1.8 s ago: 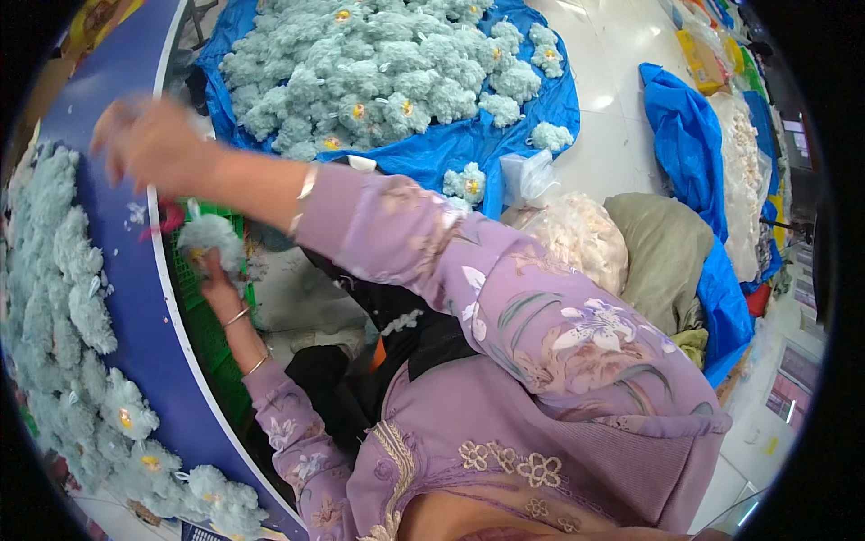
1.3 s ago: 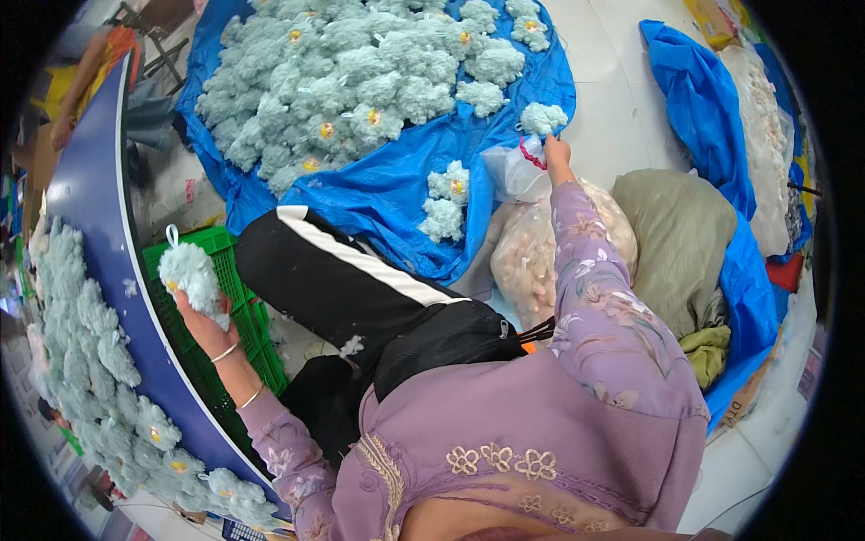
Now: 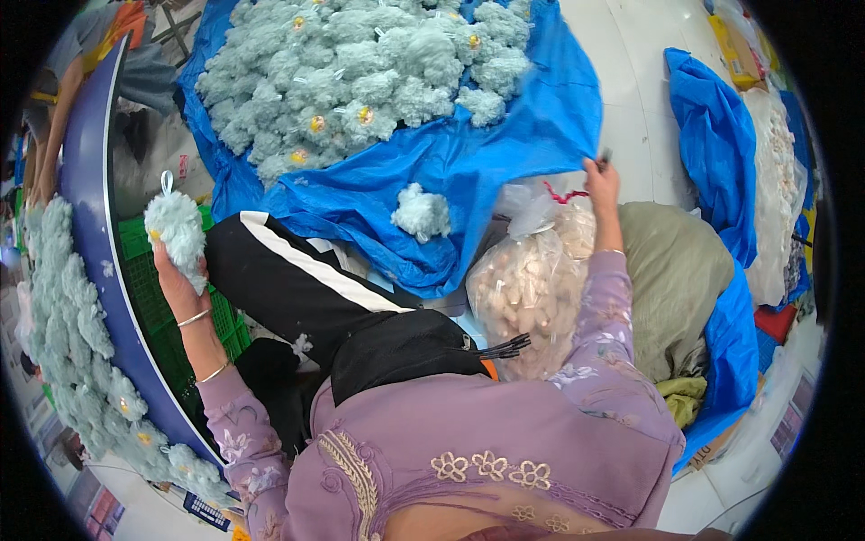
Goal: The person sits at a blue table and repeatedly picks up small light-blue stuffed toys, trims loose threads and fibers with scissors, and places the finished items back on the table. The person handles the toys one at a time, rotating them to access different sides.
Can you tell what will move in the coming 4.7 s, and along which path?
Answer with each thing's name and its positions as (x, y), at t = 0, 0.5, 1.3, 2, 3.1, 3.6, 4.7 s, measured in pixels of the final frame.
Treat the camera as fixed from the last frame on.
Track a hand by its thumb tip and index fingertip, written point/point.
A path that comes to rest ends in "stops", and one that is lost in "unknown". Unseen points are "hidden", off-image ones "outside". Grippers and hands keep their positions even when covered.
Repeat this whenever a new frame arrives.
small scissors with red ribbon: (601, 165) (576, 142) (509, 300) (317, 264) (262, 276) hidden (205, 344)
blue plastic tarp bag: (392, 173) (347, 204) (345, 233) (281, 527) stops
light-blue plush doll: (176, 233) (190, 240) (188, 245) (232, 285) (245, 320) (212, 374) (200, 380)
left hand: (156, 240)/(171, 223) (168, 249)/(181, 233) (165, 258)/(181, 232) (228, 307)/(223, 278) (251, 345)/(243, 329) (219, 396)/(228, 389) (219, 409)/(218, 407)
right hand: (585, 157)/(588, 162) (565, 137)/(568, 137) (517, 328)/(527, 312) (312, 305)/(303, 260) (243, 303)/(240, 284) (217, 384)/(207, 349) (199, 351)/(211, 349)

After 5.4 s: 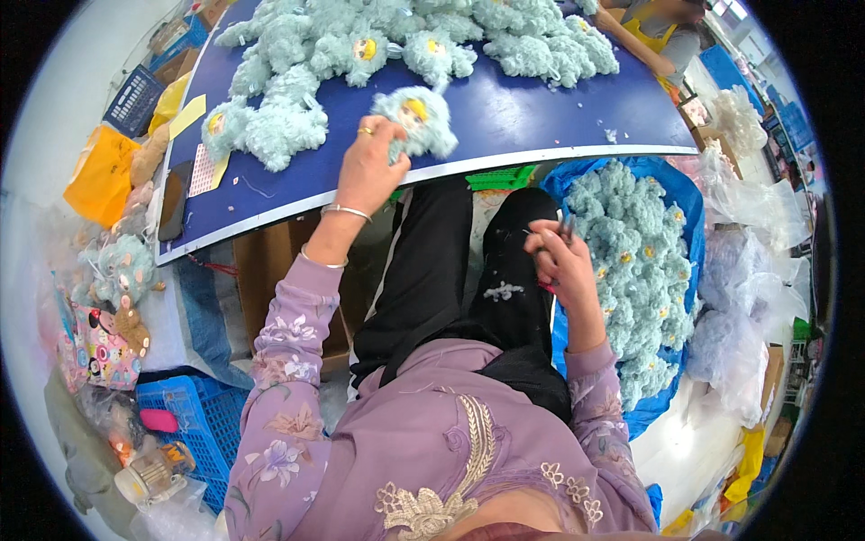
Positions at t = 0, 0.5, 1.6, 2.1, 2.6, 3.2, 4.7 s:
small scissors with red ribbon: (566, 233) hidden (558, 193) (557, 201) (660, 242) (581, 218) hidden
light-blue plush doll: (414, 122) (526, 191) hidden hidden hidden hidden hidden
light-blue plush doll: (284, 130) (284, 130) (510, 182) (511, 195) (699, 193) hidden hidden
light-blue plush doll: (226, 127) (226, 127) (226, 127) (226, 127) (226, 127) (243, 101) (517, 182)
left hand: (402, 154)/(396, 137) (488, 207)/(485, 198) (495, 211)/(492, 185) (500, 189)/(489, 155) (338, 110)/(315, 84) (252, 102)/(230, 93) (515, 184)/(495, 151)
right hand: (548, 230)/(537, 227) (542, 192)/(532, 173) (532, 199)/(522, 190) (532, 208)/(526, 198) (694, 242)/(679, 215) (566, 215)/(555, 213) (514, 220)/(511, 231)

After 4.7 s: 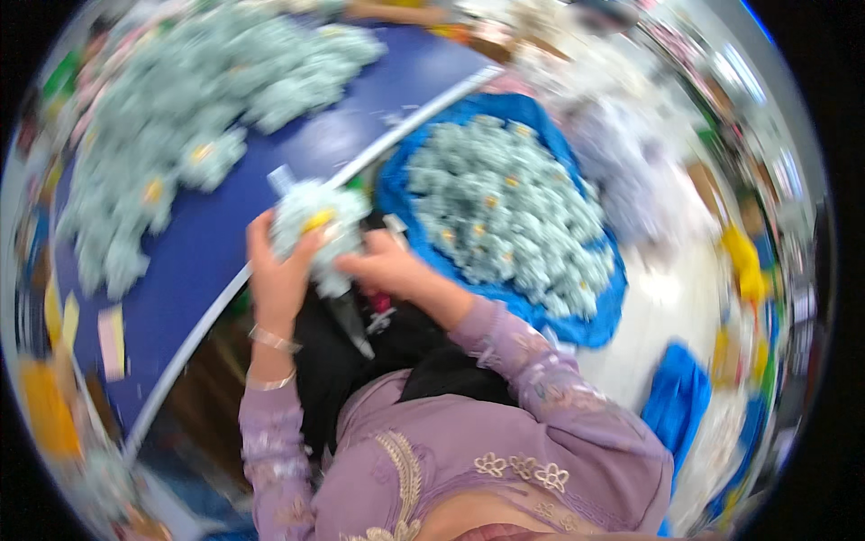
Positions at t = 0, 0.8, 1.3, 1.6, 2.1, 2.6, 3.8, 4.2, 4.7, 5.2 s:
small scissors with red ribbon: hidden (364, 256) (366, 246) (367, 239) (370, 227) (488, 167) hidden hidden hidden hidden
light-blue plush doll: (319, 227) (524, 104) hidden hidden hidden hidden hidden hidden hidden hidden
light-blue plush doll: (149, 197) (149, 197) (291, 234) (313, 221) (316, 220) (504, 88) hidden hidden hidden hidden
light-blue plush doll: hidden hidden hidden hidden hidden hidden (393, 116) (393, 116) (378, 111) (411, 160)
left hand: (314, 233)/(286, 213) (126, 243)/(109, 230) (279, 252)/(272, 227) (313, 246)/(301, 218) (296, 239)/(290, 213) (205, 221)/(206, 200) (240, 71)/(216, 81) (237, 65)/(228, 57) (367, 130)/(368, 118) (387, 142)/(386, 120)
right hand: (337, 262)/(346, 269) (353, 278)/(345, 281) (314, 267)/(317, 249) (335, 243)/(335, 243) (342, 238)/(344, 244) (509, 135)/(486, 124) (315, 169)/(321, 149) (316, 153)/(323, 150) (382, 116)/(397, 82) (414, 144)/(398, 148)

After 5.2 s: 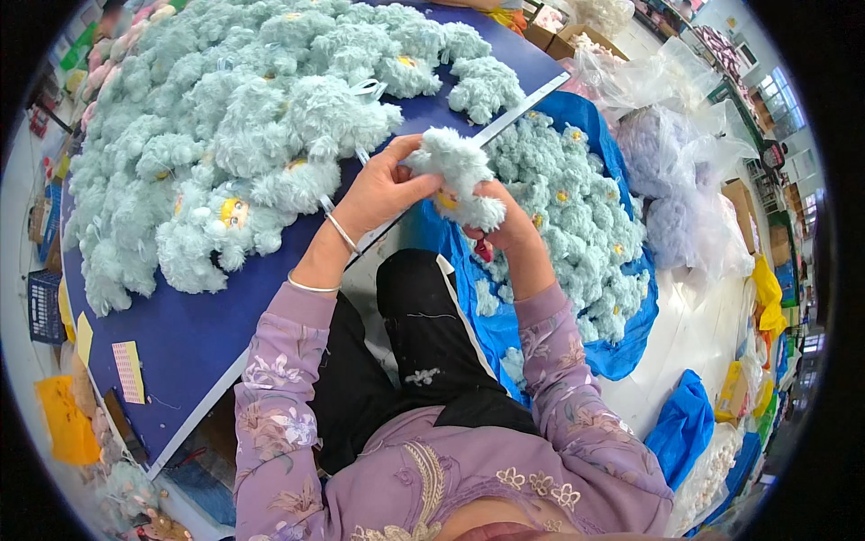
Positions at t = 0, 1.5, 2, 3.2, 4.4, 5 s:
small scissors with red ribbon: hidden (508, 216) hidden hidden (478, 285) (430, 301)
light-blue plush doll: (457, 176) (456, 210) hidden hidden hidden hidden
light-blue plush doll: (484, 88) (484, 88) (484, 88) (443, 225) hidden hidden
light-blue plush doll: (189, 257) (189, 257) (189, 257) (189, 257) (199, 257) (284, 340)
left hand: (437, 179)/(436, 145) (413, 151)/(411, 159) (426, 172)/(432, 193) (407, 247)/(425, 232) (246, 243)/(228, 216) (194, 313)/(203, 299)
right hand: (469, 182)/(448, 177) (493, 201)/(492, 212) (544, 128)/(547, 116) (512, 213)/(498, 204) (453, 288)/(445, 287) (409, 314)/(395, 304)

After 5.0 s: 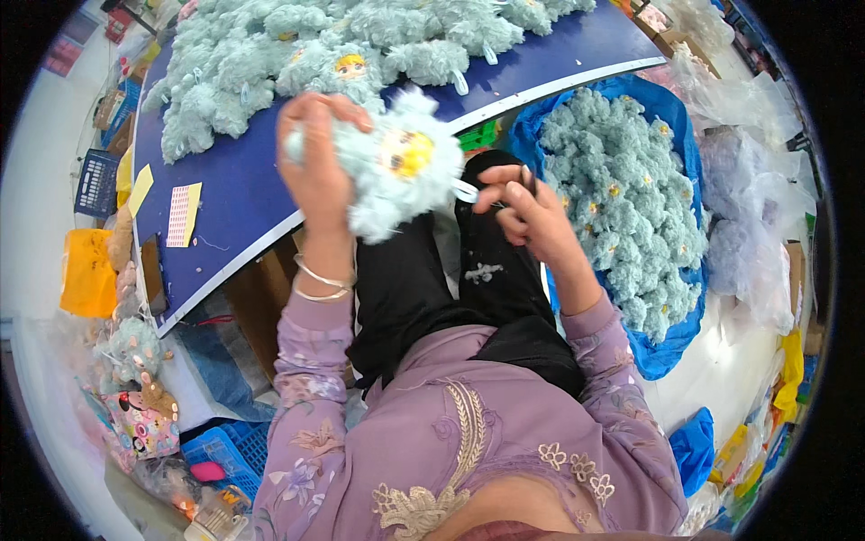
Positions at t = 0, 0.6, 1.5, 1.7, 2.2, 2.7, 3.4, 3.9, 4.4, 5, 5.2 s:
small scissors with red ribbon: (527, 183) (548, 185) (613, 203) (622, 206) (537, 161) (547, 173) (560, 188) (529, 179) (550, 166) (573, 152) (527, 172)
light-blue plush doll: (388, 162) (487, 192) (580, 181) (686, 173) hidden hidden hidden hidden hidden hidden hidden
light-blue plush doll: (341, 76) (341, 76) (341, 76) (342, 77) (436, 135) (487, 195) hidden hidden hidden hidden hidden
light-blue plush doll: hidden hidden hidden hidden (304, 68) (304, 68) (308, 64) (424, 141) (455, 171) (429, 166) (406, 169)
left hand: (312, 106)/(324, 100) (486, 215)/(485, 197) (447, 166)/(445, 148) (369, 89)/(348, 63) (425, 177)/(409, 156) (495, 237)/(503, 207) (320, 82)/(299, 51) (402, 144)/(425, 139) (447, 161)/(455, 138) (392, 162)/(415, 144) (356, 165)/(387, 147)
right hand: (507, 186)/(491, 182) (504, 195)/(506, 165) (615, 169)/(597, 156) (643, 178)/(613, 167) (519, 161)/(508, 153) (505, 181)/(483, 172) (549, 176)/(533, 181) (480, 188)/(493, 142) (478, 199)/(485, 155) (535, 141)/(540, 143) (498, 171)/(503, 171)

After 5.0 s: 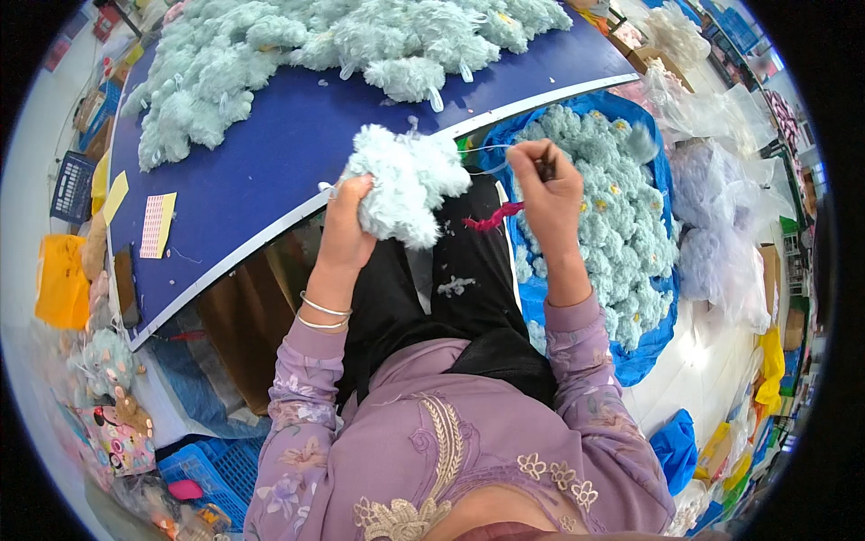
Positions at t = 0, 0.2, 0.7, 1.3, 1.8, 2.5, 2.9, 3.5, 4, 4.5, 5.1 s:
small scissors with red ribbon: (545, 168) (499, 188) (505, 180) (521, 182) (499, 195) (510, 200) (514, 203) (542, 240) (532, 216) (506, 201) hidden
light-blue plush doll: (403, 183) (381, 185) (365, 194) (416, 211) (429, 225) (477, 174) (472, 206) (545, 167) hidden hidden hidden
light-blue plush doll: (406, 77) (406, 77) (406, 77) (406, 77) (406, 77) (406, 77) (406, 77) (406, 77) (391, 65) (450, 172) (467, 164)
left hand: (366, 178)/(389, 160) (331, 180)/(361, 163) (309, 183)/(344, 167) (379, 200)/(404, 166) (405, 215)/(423, 179) (407, 175)/(441, 186) (465, 193)/(455, 170) (455, 132)/(438, 108) (397, 89)/(383, 58) (425, 146)/(435, 134) (446, 183)/(445, 117)
right hand: (508, 158)/(512, 160) (470, 187)/(475, 187) (464, 183)/(473, 182) (482, 179)/(486, 171) (476, 182)/(482, 180) (472, 214)/(474, 176) (495, 202)/(479, 201) (560, 201)/(540, 187) (509, 213)/(499, 216) (471, 206)/(471, 199) (526, 180)/(481, 195)

